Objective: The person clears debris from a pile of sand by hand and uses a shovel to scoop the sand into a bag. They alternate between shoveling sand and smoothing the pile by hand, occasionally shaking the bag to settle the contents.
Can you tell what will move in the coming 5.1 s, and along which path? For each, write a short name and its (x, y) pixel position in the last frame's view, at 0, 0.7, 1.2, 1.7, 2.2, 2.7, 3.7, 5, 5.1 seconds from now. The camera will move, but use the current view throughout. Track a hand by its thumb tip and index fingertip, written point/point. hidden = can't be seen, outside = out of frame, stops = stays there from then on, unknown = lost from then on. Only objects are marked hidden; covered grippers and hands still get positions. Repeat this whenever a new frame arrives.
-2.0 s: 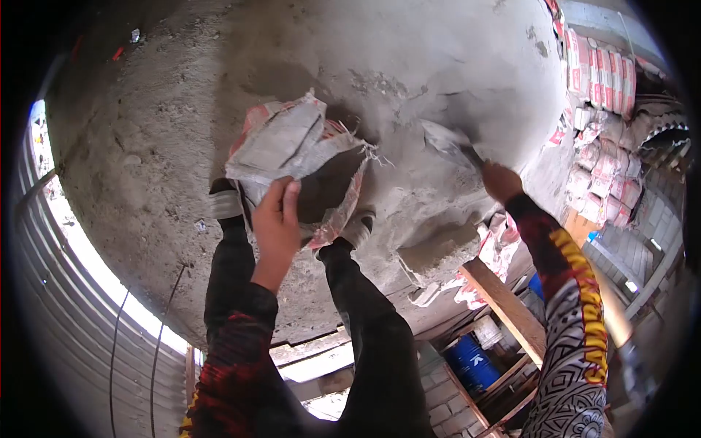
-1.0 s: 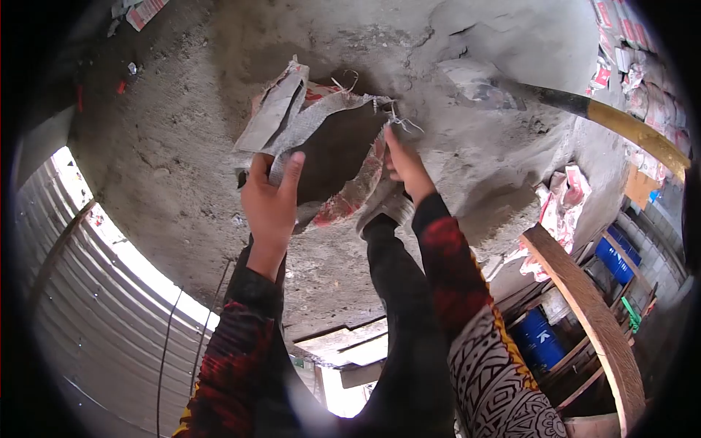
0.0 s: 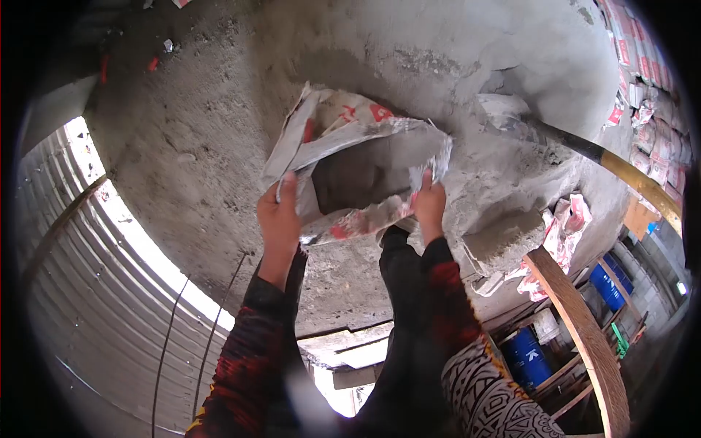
white and red woven cement bag: (356, 164) (360, 172) (373, 180) (382, 179) (374, 187) (373, 195) (372, 196) (363, 200) (366, 201)
wooden-handled shovel: (580, 147) (580, 147) (580, 147) (580, 147) (580, 147) (580, 147) (580, 147) (560, 195) (558, 208)
left hand: (290, 172)/(300, 178) (293, 186)/(294, 199) (285, 240)/(301, 246) (373, 198)/(339, 162) (335, 151)/(325, 143) (343, 168)/(331, 168) (331, 135)/(307, 139) (282, 238)/(286, 237) (280, 246)/(284, 243)
right hand: (427, 168)/(418, 188) (404, 197)/(400, 200) (449, 190)/(449, 195) (378, 245)/(392, 253) (397, 242)/(391, 238) (391, 250)/(359, 252) (400, 261)/(396, 268) (558, 194)/(566, 193) (558, 214)/(568, 211)

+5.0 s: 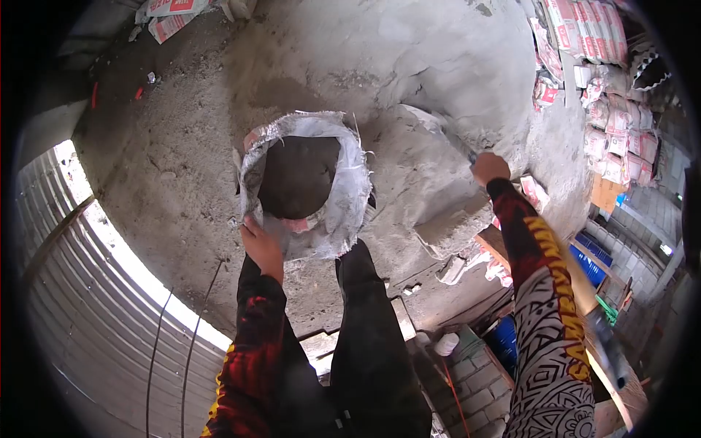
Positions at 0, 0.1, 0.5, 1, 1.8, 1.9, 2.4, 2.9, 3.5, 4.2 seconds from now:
white and red woven cement bag: (305, 184) (307, 185) (300, 182) (286, 177) (297, 180) (294, 182) (291, 187) (303, 182) (267, 165) (248, 166)
wooden-handled shovel: (482, 166) (481, 177) (459, 274) (407, 285) (405, 217) (405, 214) (420, 221) (441, 274) (393, 252) (349, 245)
left hand: (247, 214)/(251, 218) (246, 221)/(250, 223) (248, 213)/(251, 214) (250, 209)/(240, 212) (268, 203)/(259, 202) (267, 203)/(258, 203) (254, 226)/(255, 224) (258, 219)/(270, 223) (253, 215)/(270, 216) (256, 215)/(264, 220)
right hand: (472, 162)/(482, 161) (474, 178)/(486, 175) (462, 292)/(458, 295) (409, 291)/(398, 303) (419, 194)/(408, 203) (414, 191)/(409, 200) (413, 224)/(413, 229) (433, 286)/(437, 286) (387, 277)/(399, 274) (317, 278)/(333, 271)

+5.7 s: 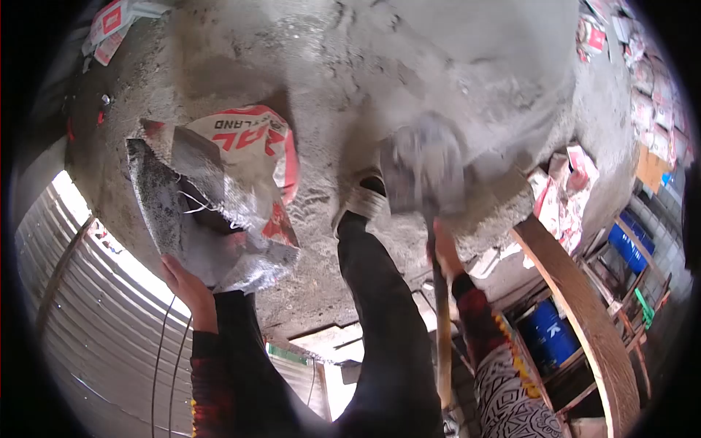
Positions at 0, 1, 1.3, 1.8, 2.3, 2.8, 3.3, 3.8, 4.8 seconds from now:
white and red woven cement bag: (219, 195) (222, 192) (219, 193) (201, 182) (188, 183) (192, 188) (206, 190) (220, 172) (227, 177)
wooden-handled shovel: (432, 224) (439, 221) (418, 285) (329, 321) (271, 307) (213, 338) (372, 324) (332, 306) (347, 304)
left hand: (165, 254)/(164, 249) (158, 254)/(172, 264) (158, 250)/(173, 255) (159, 252)/(175, 256) (166, 264)/(181, 268) (162, 262)/(174, 268) (153, 258)/(150, 257) (224, 199)/(213, 175) (204, 193)/(201, 185)
right hand: (437, 216)/(429, 240) (430, 245)/(437, 252) (413, 325)/(423, 333) (339, 373)/(356, 376) (269, 344)/(299, 350) (219, 393)/(244, 393) (365, 357)/(363, 348) (326, 306)/(329, 316) (340, 300)/(344, 305)

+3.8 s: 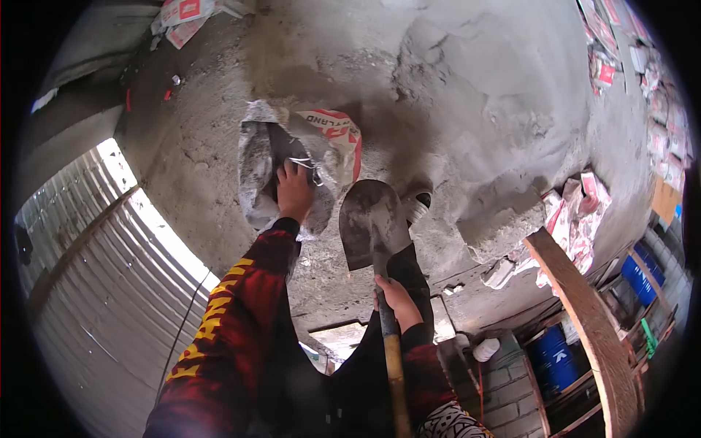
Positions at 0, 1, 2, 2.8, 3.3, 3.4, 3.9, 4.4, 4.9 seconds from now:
white and red woven cement bag: (298, 159) (309, 162) (399, 179) stops
wooden-handled shovel: (381, 274) (392, 275) (433, 232) (423, 232) (410, 237) (409, 237) (407, 238) (392, 264) (401, 244)
left hand: (307, 178)/(301, 158) (299, 168)/(297, 161) (428, 95)/(437, 76) (472, 89)/(472, 92) (466, 96)/(461, 106) (470, 97)/(465, 106) (428, 96)/(421, 91) (478, 247)/(474, 242) (431, 115)/(431, 93)
right hand: (377, 272)/(377, 283) (388, 270)/(388, 277) (429, 252)/(437, 242) (419, 248)/(425, 240) (406, 252)/(413, 243) (405, 252)/(412, 243) (402, 252)/(409, 243) (389, 253)/(394, 241) (399, 252)/(407, 243)

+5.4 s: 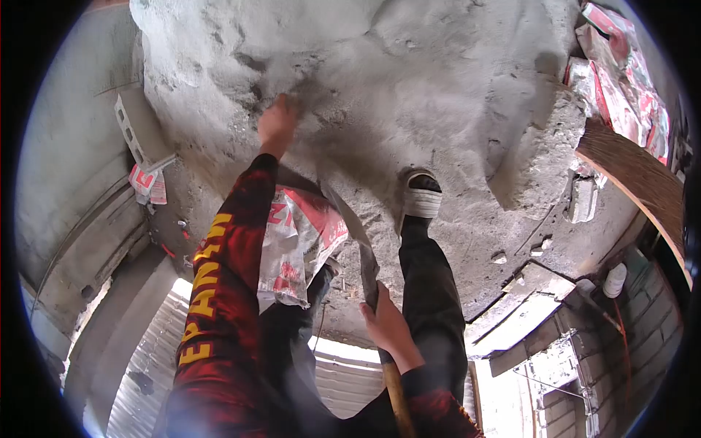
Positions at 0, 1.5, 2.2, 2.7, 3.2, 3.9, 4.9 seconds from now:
wooden-handled shovel: (369, 285) (395, 263) (385, 271) (363, 273) (362, 276) (364, 279) (363, 282)
left hand: (294, 105)/(285, 100) (418, 63)/(413, 30) (321, 103)/(287, 79) (266, 104)/(234, 115) (271, 93)/(282, 95) (273, 97)/(279, 89) (436, 186)/(441, 179)
right hand: (364, 302)/(382, 281) (393, 292)/(411, 267) (380, 293)/(397, 268) (357, 297)/(375, 277) stops

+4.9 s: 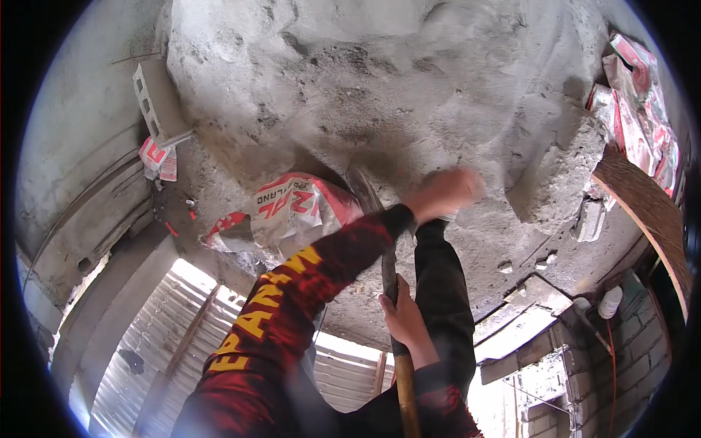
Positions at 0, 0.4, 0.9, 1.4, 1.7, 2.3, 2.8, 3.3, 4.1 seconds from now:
small grey debris lumps: hidden hidden (355, 91) (350, 77) (357, 76) (365, 81) (363, 84) (356, 83) hidden
left hand: (471, 193)/(476, 187) (373, 109)/(361, 103) (359, 86)/(359, 80) (354, 70)/(352, 67) (360, 72)/(359, 68) (367, 76)/(370, 68) (367, 81)/(370, 67) (361, 80)/(358, 68) (379, 113)/(387, 115)

